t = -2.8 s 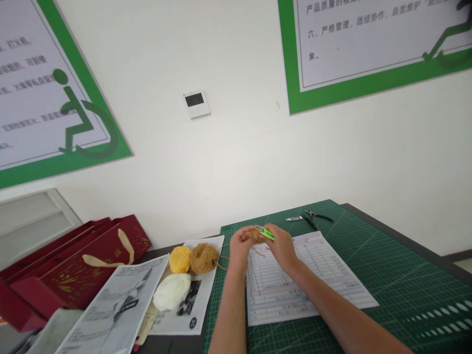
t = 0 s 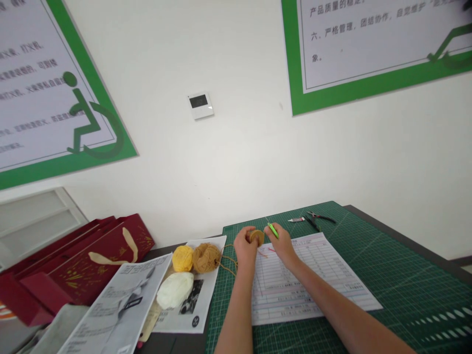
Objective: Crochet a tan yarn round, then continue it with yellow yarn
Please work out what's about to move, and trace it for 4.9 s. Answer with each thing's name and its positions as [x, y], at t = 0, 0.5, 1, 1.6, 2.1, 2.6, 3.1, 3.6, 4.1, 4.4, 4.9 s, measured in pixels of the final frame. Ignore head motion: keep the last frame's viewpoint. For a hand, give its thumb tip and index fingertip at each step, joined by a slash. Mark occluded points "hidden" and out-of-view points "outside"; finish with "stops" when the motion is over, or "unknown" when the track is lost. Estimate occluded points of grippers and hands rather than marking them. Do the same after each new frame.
green thread snips: [273, 230] [267, 236] [270, 228] [268, 229] [270, 228] [271, 227] [281, 232] [291, 239] stops
left hand: [255, 238]/[256, 230] [253, 240]/[255, 235] [251, 230]/[250, 230] [259, 240]/[251, 229] [254, 234]/[249, 229] [253, 235]/[249, 229] [248, 237]/[243, 229] [252, 236]/[248, 230] [251, 235]/[247, 231] stops
right hand: [266, 227]/[269, 234] [263, 227]/[265, 239] [261, 233]/[265, 235] [261, 229]/[264, 236] [263, 231]/[266, 236] [262, 229]/[265, 237] [281, 234]/[280, 232] [262, 229]/[262, 235] [260, 237]/[262, 241] [260, 244]/[262, 243] [268, 243]/[267, 243]

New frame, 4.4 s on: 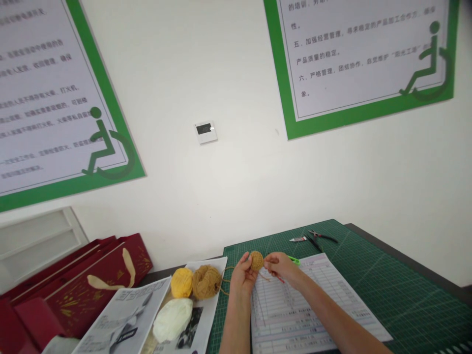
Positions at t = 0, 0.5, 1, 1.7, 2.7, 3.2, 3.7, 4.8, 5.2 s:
tan crocheted round: [256, 261] [255, 260] [256, 259] [260, 261] [262, 259] stops
left hand: [252, 258]/[247, 253] [250, 257]/[246, 253] [251, 255]/[248, 252] [260, 256]/[256, 249] [256, 257]/[253, 250] [256, 257]/[251, 250] [256, 259]/[251, 250] [261, 255]/[256, 250] [261, 259]/[254, 249]
right hand: [262, 265]/[265, 265] [270, 264]/[269, 264] [261, 255]/[262, 258] [262, 255]/[264, 259] [264, 252]/[264, 253] [264, 250]/[264, 252] [265, 248]/[264, 255] stops

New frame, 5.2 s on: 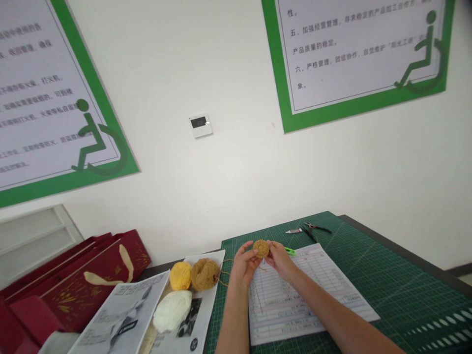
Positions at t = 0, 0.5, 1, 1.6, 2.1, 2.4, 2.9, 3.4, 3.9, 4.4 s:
right hand: [263, 240]/[264, 247] [262, 245]/[260, 244] [259, 251]/[257, 245] [260, 249]/[258, 248] [260, 247]/[259, 249] [260, 248]/[259, 248] [255, 254]/[258, 252] stops

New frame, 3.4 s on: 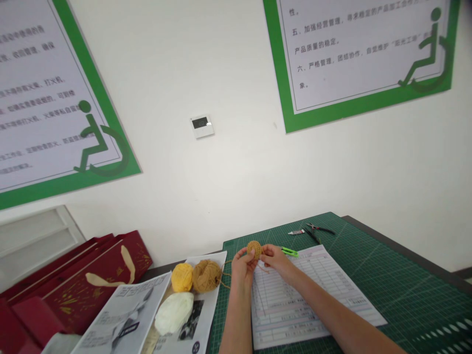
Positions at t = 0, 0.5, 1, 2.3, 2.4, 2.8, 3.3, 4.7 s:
right hand: [257, 257]/[260, 254] [257, 257]/[261, 254] [258, 256]/[261, 255] [259, 254]/[262, 252] [258, 256]/[263, 253] [259, 257]/[262, 253] [258, 257]/[262, 252] [263, 245]/[263, 250]

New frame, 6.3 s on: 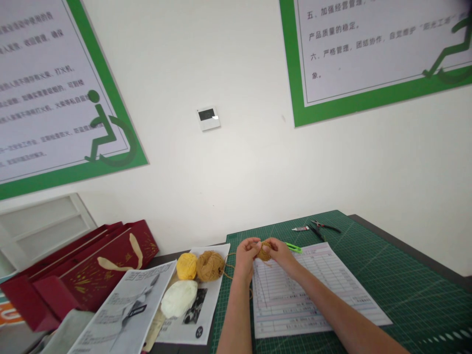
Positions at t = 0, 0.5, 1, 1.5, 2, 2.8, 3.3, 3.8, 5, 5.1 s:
tan crocheted round: [263, 252] [263, 251] [260, 249] [262, 247] [261, 247] [262, 247] [261, 249] [250, 248] [239, 247] [240, 247]
short tan yarn scrap: [267, 264] [267, 264] [267, 264] [267, 264] [267, 264] [267, 264] [267, 264] [267, 264] [282, 239] [284, 239]
left hand: [262, 242]/[259, 240] [261, 242]/[258, 239] [256, 241]/[251, 240] [265, 247]/[257, 240] [264, 249]/[255, 239] [258, 246]/[252, 240] [262, 248]/[255, 240] [249, 243]/[244, 240] [238, 246]/[232, 242] [239, 246]/[233, 241]
right hand: [261, 247]/[263, 247] [263, 244]/[264, 244] [265, 243]/[265, 244] [267, 241]/[269, 241] [264, 244]/[266, 243] [263, 246]/[266, 241] [267, 242]/[267, 237] [280, 253]/[281, 250] [283, 231]/[282, 233] [287, 235]/[285, 233]

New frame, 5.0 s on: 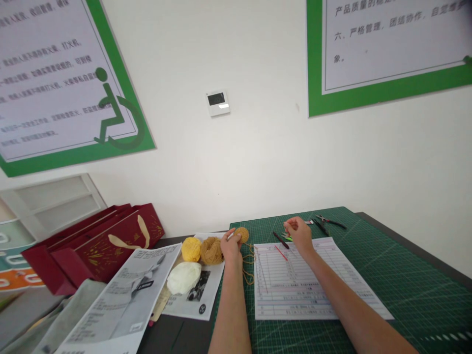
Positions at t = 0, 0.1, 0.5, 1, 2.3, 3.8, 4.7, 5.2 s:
tan crocheted round: [242, 235] [243, 235] [244, 235] [249, 238] [263, 258] stops
left hand: [241, 234]/[235, 230] [242, 234]/[236, 229] [242, 235]/[236, 229] [250, 235]/[245, 230] [239, 230]/[245, 231] [243, 234]/[247, 235] [243, 221]/[248, 230] [240, 223]/[244, 223]
right hand: [287, 223]/[286, 224] [290, 227]/[288, 225] [261, 249]/[261, 242] [276, 237]/[274, 239] [288, 222]/[288, 226] [294, 220]/[290, 225] [258, 240]/[260, 249] [274, 226]/[271, 232]

